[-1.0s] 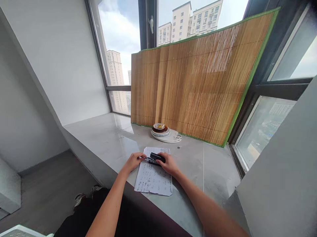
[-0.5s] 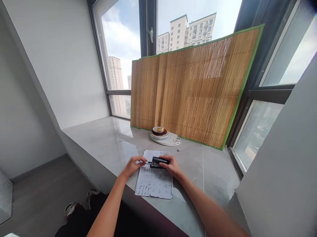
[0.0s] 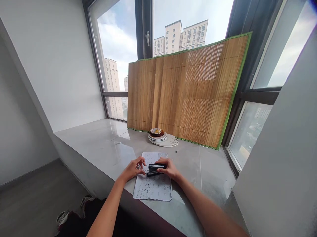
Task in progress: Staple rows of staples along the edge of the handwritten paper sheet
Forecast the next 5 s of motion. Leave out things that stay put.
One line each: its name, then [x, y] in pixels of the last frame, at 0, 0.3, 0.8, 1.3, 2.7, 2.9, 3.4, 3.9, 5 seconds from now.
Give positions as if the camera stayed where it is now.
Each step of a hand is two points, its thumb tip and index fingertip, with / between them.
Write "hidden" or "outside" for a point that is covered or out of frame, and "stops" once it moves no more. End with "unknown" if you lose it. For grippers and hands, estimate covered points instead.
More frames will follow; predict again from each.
black stapler with orange button: [156, 169] [154, 172] [152, 174] [163, 156] [166, 160] [165, 160] [163, 160] [161, 161] [160, 162]
left hand: [144, 172]/[144, 164] [145, 175]/[146, 165] [147, 176]/[146, 169] [141, 165]/[144, 165] [157, 174]/[162, 166] [157, 174]/[161, 168] [162, 176]/[164, 167] unknown
right hand: [156, 169]/[153, 165] [154, 174]/[150, 169] [151, 177]/[147, 171] [163, 156]/[162, 152] [167, 156]/[164, 156] [167, 155]/[165, 159] [163, 156]/[160, 156] [160, 158]/[157, 157] [160, 159]/[157, 159]

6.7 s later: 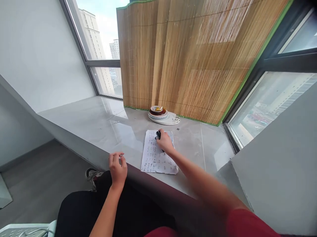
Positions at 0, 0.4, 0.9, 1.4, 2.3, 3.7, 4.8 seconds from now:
black stapler with orange button: [159, 137] [174, 143] [174, 143] [174, 143] [174, 143] [157, 140] [157, 141]
left hand: [121, 155]/[124, 154] [103, 166]/[106, 165] unknown
right hand: [159, 140]/[157, 133] [178, 129]/[179, 128] [159, 131]/[161, 127] [138, 128]/[141, 123] [159, 128]/[159, 126] [169, 134]/[171, 142] [166, 136]/[171, 141]

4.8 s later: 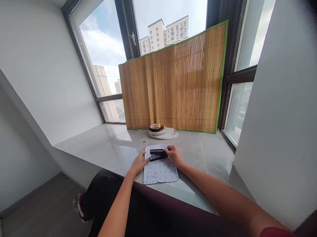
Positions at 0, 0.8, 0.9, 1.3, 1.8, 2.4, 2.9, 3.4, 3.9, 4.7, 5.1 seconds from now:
small strip of staples: hidden hidden hidden hidden hidden [139, 161] [142, 157] [149, 158] [174, 147] hidden hidden
left hand: [148, 159]/[147, 153] [149, 160]/[147, 152] [149, 160]/[147, 153] [149, 160]/[147, 153] [147, 155]/[141, 148] [139, 159]/[140, 154] [145, 152]/[143, 152] [154, 158]/[154, 152] [142, 155]/[142, 157] [141, 145]/[143, 144] [144, 145]/[147, 143]
right hand: [166, 149]/[171, 153] [167, 149]/[171, 153] [167, 149]/[171, 153] [159, 153]/[158, 148] [159, 154]/[157, 153] [160, 154]/[157, 153] [154, 156]/[155, 150] [150, 161]/[150, 162] [174, 148]/[173, 149] [176, 147]/[173, 145] [176, 148]/[174, 146]

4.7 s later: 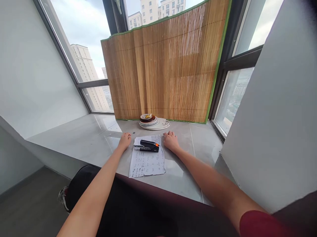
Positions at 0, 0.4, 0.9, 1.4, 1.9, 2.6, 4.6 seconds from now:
black stapler with orange button: [149, 146] [149, 146] [149, 146] [147, 146] [145, 148] [146, 149] [141, 149]
small strip of staples: [133, 133] [131, 137] [129, 142] [129, 143] [133, 147] [137, 150] hidden
left hand: [129, 137]/[132, 136] [133, 137]/[137, 134] [128, 142]/[130, 143] [128, 143]/[131, 144] [134, 146]/[136, 146] [137, 150]/[139, 149] [132, 147]/[133, 148]
right hand: [166, 139]/[164, 136] [166, 139]/[164, 137] [161, 135]/[159, 136] [148, 149]/[145, 144] [148, 151]/[145, 145] [149, 151]/[145, 145] [142, 152]/[140, 146]

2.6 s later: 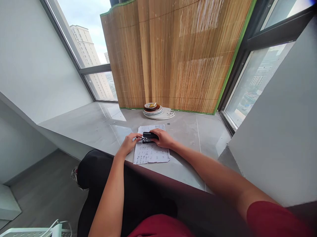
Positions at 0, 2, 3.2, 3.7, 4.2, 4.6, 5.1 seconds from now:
black stapler with orange button: [150, 138] [145, 137] [147, 140] [147, 140] [147, 140] [153, 140] [183, 133]
left hand: [140, 138]/[143, 137] [136, 135]/[136, 135] unknown
right hand: [152, 140]/[148, 134] [145, 140]/[143, 134] [144, 130]/[144, 126] [146, 130]/[147, 124] [158, 125]/[156, 123] [152, 144]/[150, 137] [183, 137]/[181, 133]

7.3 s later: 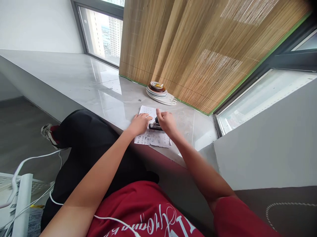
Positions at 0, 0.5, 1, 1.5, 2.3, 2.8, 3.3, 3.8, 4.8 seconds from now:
black stapler with orange button: [156, 124] [160, 124] [160, 124] [160, 124] [157, 123] [155, 116] [162, 118] [158, 124] [158, 124]
small strip of staples: hidden hidden hidden hidden hidden hidden [136, 116] [147, 117] [172, 114]
left hand: [147, 121]/[152, 119] [143, 120]/[150, 118] [135, 102]/[143, 107] [132, 101]/[144, 107] [132, 101]/[143, 106] [128, 105]/[144, 105] [127, 104]/[142, 103] [137, 100]/[157, 108] [133, 105]/[134, 110]
right hand: [155, 108]/[158, 123] [176, 117]/[176, 121] [174, 119]/[175, 123] [173, 122]/[174, 125] [156, 127]/[157, 123] [159, 118]/[152, 116] [159, 119]/[160, 118] [154, 117]/[151, 115] [179, 116]/[177, 112]

